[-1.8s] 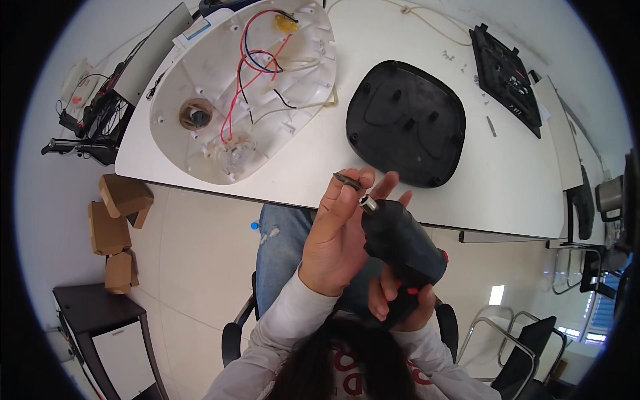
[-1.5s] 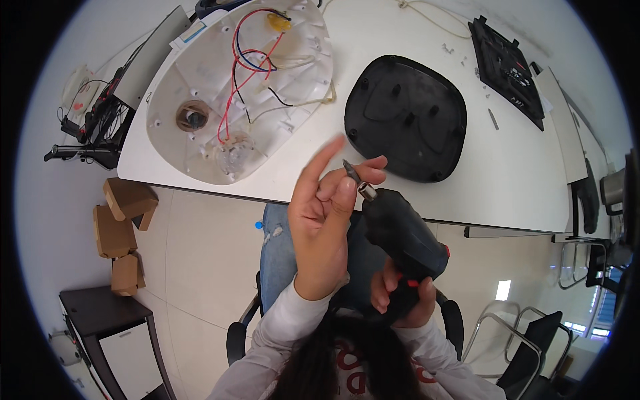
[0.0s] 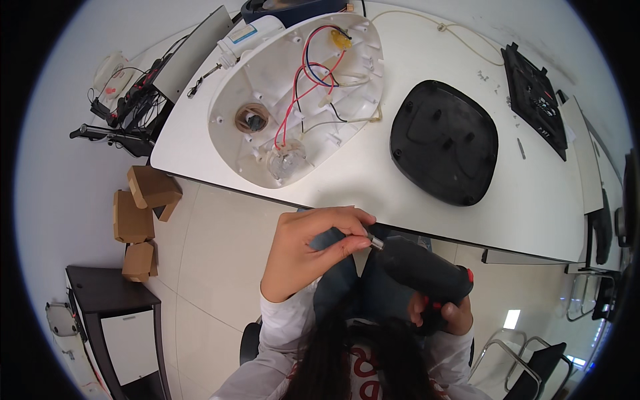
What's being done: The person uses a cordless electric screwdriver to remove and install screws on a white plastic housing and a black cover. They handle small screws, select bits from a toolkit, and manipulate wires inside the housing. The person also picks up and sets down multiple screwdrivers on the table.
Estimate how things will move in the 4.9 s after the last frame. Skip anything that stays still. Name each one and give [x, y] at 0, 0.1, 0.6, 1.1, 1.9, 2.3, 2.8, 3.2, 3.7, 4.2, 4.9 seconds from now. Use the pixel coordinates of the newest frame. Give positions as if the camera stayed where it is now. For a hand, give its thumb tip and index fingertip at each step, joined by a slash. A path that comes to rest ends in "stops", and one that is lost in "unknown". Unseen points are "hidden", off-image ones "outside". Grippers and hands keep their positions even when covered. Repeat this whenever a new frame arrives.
black and red cordless screwdriver: [425, 272] [425, 272] [407, 268] [346, 241] [343, 230] [342, 230] [341, 231] [342, 229] [344, 228] [341, 230] [337, 235]
short metal screwdriver bit: [367, 235] [369, 238] [347, 223] [288, 188] [288, 179] stops
left hand: [366, 244]/[359, 237] [367, 247]/[360, 239] [335, 217]/[359, 217] [256, 213]/[240, 199] [283, 178]/[259, 162] stops
right hand: [453, 309]/[418, 280] [454, 305]/[418, 281] [432, 307]/[392, 278] [347, 281]/[348, 250] [342, 271]/[344, 238] [343, 271]/[343, 238] [342, 271]/[343, 240] [345, 269]/[343, 239] [348, 269]/[343, 245] [346, 269]/[341, 243] [329, 275]/[337, 251]

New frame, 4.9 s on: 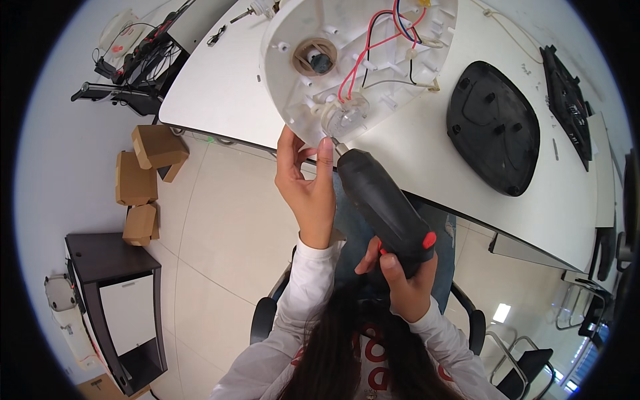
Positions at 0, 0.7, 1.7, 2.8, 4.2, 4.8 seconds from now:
black and red cordless screwdriver: [387, 210] [390, 208] [390, 208] [393, 191] [407, 176] [413, 178]
short metal screwdriver bit: [334, 141] [336, 142] [337, 142] [336, 137] [346, 107] [350, 110]
white plastic housing with wires: [359, 55] [358, 55] [362, 53] [362, 53] [369, 49] [370, 48]
left hand: [328, 141]/[298, 116] [326, 138]/[300, 117] [327, 141]/[340, 143] [325, 127]/[337, 130] [359, 171]/[349, 172] [359, 170]/[346, 171]
right hand: [376, 256]/[383, 228] [381, 255]/[385, 232] [380, 253]/[387, 226] [386, 234]/[388, 212] [402, 222]/[402, 199] [413, 222]/[401, 202]

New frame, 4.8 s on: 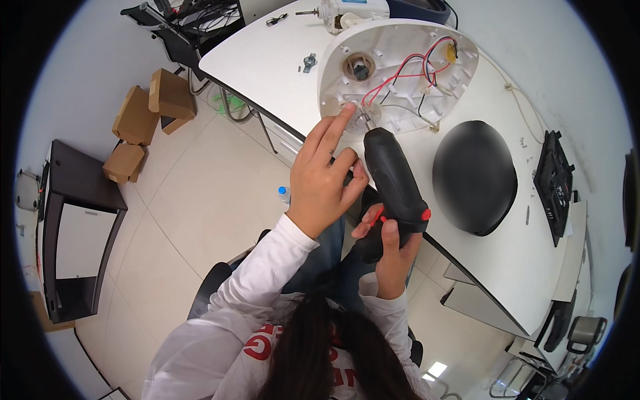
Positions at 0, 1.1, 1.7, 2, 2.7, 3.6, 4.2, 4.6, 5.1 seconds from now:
white plastic housing with wires: [398, 77] [392, 76] [394, 75] [395, 76] [387, 74] stops
left hand: [355, 165]/[345, 162] [352, 163]/[343, 161] [352, 166]/[343, 164] [353, 168]/[344, 165] [357, 165]/[350, 160] [343, 165]/[338, 164] [355, 153]/[352, 161] [350, 151]/[360, 149] [342, 124]/[359, 127]
right hand: [386, 219]/[380, 202] [380, 217]/[380, 207] [381, 219]/[383, 208] [384, 219]/[384, 208] [386, 217]/[397, 199] [392, 221]/[392, 202] stops

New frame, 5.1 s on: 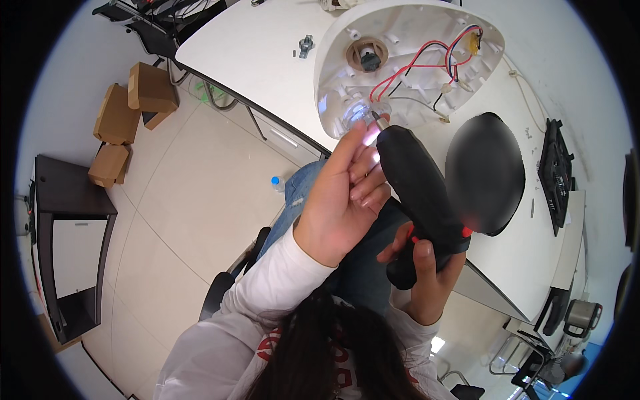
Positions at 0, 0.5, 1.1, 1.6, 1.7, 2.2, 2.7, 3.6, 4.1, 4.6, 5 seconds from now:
black and red cordless screwdriver: [423, 193] [426, 194] [452, 210] [426, 199] [425, 198] [427, 195] [422, 195] stops
short metal screwdriver bit: [375, 115] [377, 116] [415, 139] [386, 131] [384, 129] [388, 126] [381, 127] stops
white plastic housing with wires: [408, 66] [408, 66] [408, 66] [408, 66] [408, 66] [408, 66] [401, 74] stops
small metal screw: hidden [373, 110] [368, 108] [359, 138] [357, 143] [349, 168] [348, 162] [349, 155] stops
left hand: [356, 125]/[375, 129] [361, 114]/[378, 115] [361, 115]/[370, 110] [347, 152]/[355, 162] [348, 153]/[357, 153] [351, 149]/[374, 131] [352, 140]/[378, 124] [353, 129]/[378, 119] [353, 128]/[378, 119] unknown
right hand: [416, 240]/[413, 213] [418, 241]/[416, 214] [446, 252]/[443, 229] [417, 236]/[420, 217] [414, 234]/[418, 215] [419, 233]/[422, 211] [413, 233]/[418, 212] stops

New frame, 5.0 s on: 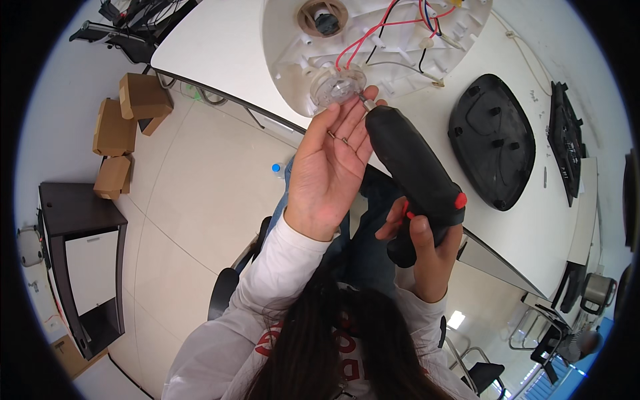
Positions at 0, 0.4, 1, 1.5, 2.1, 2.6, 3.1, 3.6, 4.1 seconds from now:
black and red cordless screwdriver: [416, 170] [416, 168] [407, 171] [408, 172] [408, 175] [408, 174] [413, 191] [403, 180] [402, 178]
short metal screwdriver bit: [362, 98] [362, 96] [359, 95] [358, 96] [358, 98] [357, 98] [368, 114] [353, 104] [355, 104]
left hand: [332, 104]/[358, 90] [331, 103]/[357, 91] [330, 104]/[357, 88] [333, 106]/[361, 90] [342, 103]/[359, 92] [347, 101]/[363, 93] [351, 100]/[359, 97] [346, 102]/[356, 93] [346, 103]/[356, 93]
right hand: [412, 217]/[411, 189] [413, 215]/[409, 188] [390, 216]/[401, 190] [392, 217]/[402, 191] [392, 218]/[402, 194] [394, 219]/[402, 194] [401, 234]/[410, 204] [391, 223]/[396, 201] [391, 222]/[395, 201]

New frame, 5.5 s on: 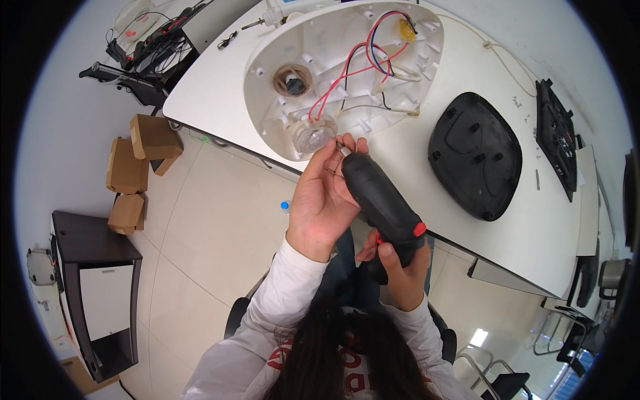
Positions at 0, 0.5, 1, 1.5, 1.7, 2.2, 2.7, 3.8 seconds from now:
black and red cordless screwdriver: [384, 205] [383, 205] [390, 219] [530, 251] [526, 252] [545, 236] [556, 227] [554, 229]
short metal screwdriver bit: [339, 144] [338, 145] [347, 154] [532, 187] [531, 197] [548, 178] [561, 179] [556, 181]
left hand: [330, 146]/[343, 138] [329, 144]/[341, 139] [336, 152]/[348, 150] [443, 142]/[435, 160] [464, 142]/[453, 147] [512, 115]/[511, 124] [521, 101]/[521, 106] [476, 68]/[478, 66]
right hand: [376, 245]/[381, 223] [375, 245]/[380, 221] [379, 259]/[387, 226] [526, 276]/[513, 260] [523, 270]/[512, 258] [546, 252]/[538, 237] [557, 243]/[547, 227] [555, 248]/[542, 236]

